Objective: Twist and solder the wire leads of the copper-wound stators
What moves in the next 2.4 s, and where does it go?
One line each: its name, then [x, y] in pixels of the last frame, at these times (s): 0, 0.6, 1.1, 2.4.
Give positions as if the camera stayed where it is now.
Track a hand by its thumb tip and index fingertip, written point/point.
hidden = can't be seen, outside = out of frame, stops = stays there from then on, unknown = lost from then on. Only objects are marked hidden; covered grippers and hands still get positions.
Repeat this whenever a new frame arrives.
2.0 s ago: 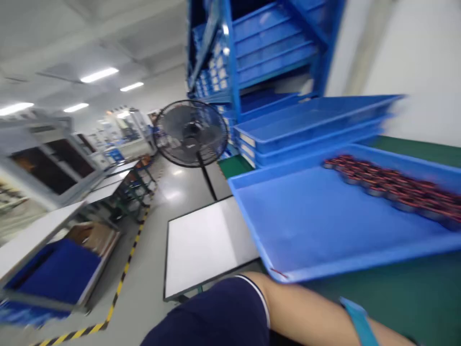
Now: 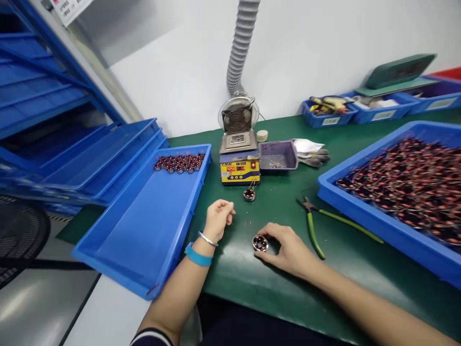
copper-wound stator: [260, 243] [260, 231] [242, 116] [236, 120]
left hand: [239, 202]/[234, 209] [233, 198]/[228, 206] [253, 222]/[249, 219] [254, 221]/[250, 217]
right hand: [258, 249]/[257, 240] [255, 237]/[255, 228] [237, 119]/[242, 123] [231, 120]/[240, 119]

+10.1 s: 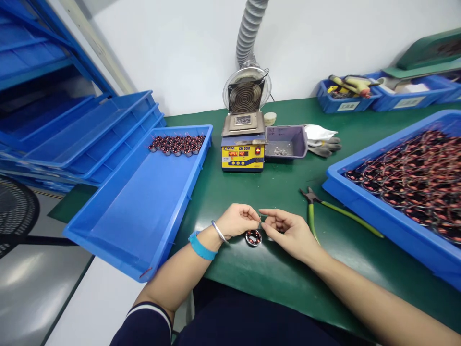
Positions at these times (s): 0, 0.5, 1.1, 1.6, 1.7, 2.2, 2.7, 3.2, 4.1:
left hand: [261, 225]/[258, 220] [260, 227]/[258, 220] [259, 221]/[257, 207] [265, 216]/[259, 218] [267, 218]/[260, 219] [265, 218]/[259, 220] [269, 221]/[262, 222] [272, 220]/[262, 222] [274, 223]/[264, 224]
right hand: [261, 223]/[256, 214] [264, 223]/[259, 217] [265, 222]/[258, 212] [265, 216]/[261, 217] [265, 215]/[261, 217] [270, 211]/[264, 208] [269, 219]/[268, 227] [272, 224]/[263, 220] [273, 225]/[266, 227]

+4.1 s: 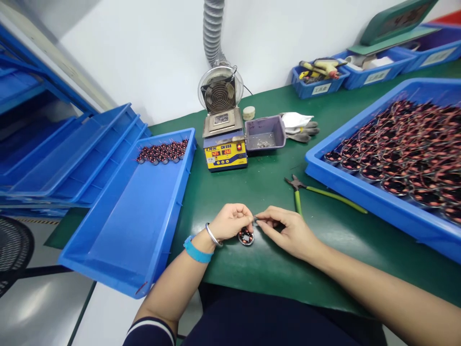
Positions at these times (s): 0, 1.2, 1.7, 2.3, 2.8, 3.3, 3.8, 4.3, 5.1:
left hand: [260, 218]/[252, 219] [260, 226]/[253, 225] [261, 226]/[254, 226] [260, 227]/[253, 226] [257, 226]/[253, 225] [260, 230]/[255, 228] [259, 227]/[254, 226] [259, 227]/[253, 226] [256, 215]/[246, 216]
right hand: [259, 219]/[254, 222] [255, 217]/[261, 232] [256, 219]/[260, 233] [257, 217]/[263, 232] [263, 224]/[257, 226] [253, 220]/[262, 234] [256, 219]/[262, 232] [269, 211]/[271, 220] [251, 237]/[249, 229]

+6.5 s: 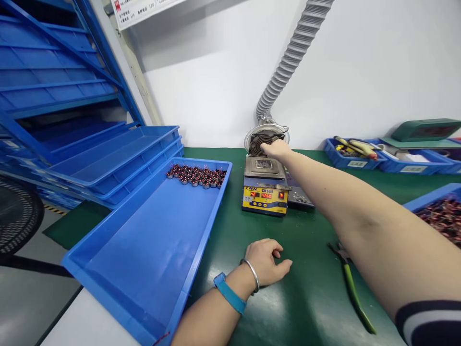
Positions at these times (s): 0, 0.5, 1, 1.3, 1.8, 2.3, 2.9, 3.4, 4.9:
copper-wound stator: [265, 145] [267, 143] [268, 144] [277, 140] [286, 142] [276, 149] [285, 150] [436, 309] outside
left hand: [291, 263]/[284, 254] [291, 263]/[283, 253] [291, 262]/[283, 254] [290, 262]/[283, 254] [290, 260]/[283, 254] [290, 260]/[283, 254] [289, 260]/[282, 254] [294, 255]/[284, 251] [287, 253]/[268, 241]
right hand: [260, 144]/[268, 145] [263, 139]/[269, 143] [265, 142]/[269, 147] [273, 132]/[273, 140] [284, 133]/[280, 145] [269, 144]/[273, 149] [280, 144]/[281, 153] [430, 322]/[400, 280] outside

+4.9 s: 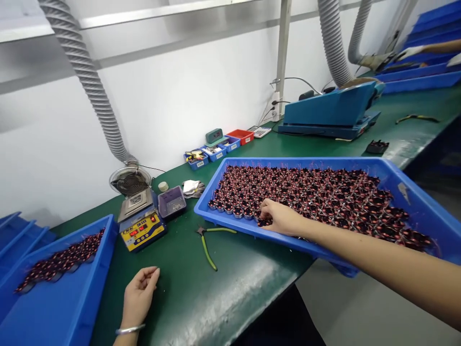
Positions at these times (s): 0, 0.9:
left hand: [160, 268]/[157, 266] [181, 282]/[178, 271]
right hand: [261, 226]/[263, 221] [232, 279]/[239, 277]

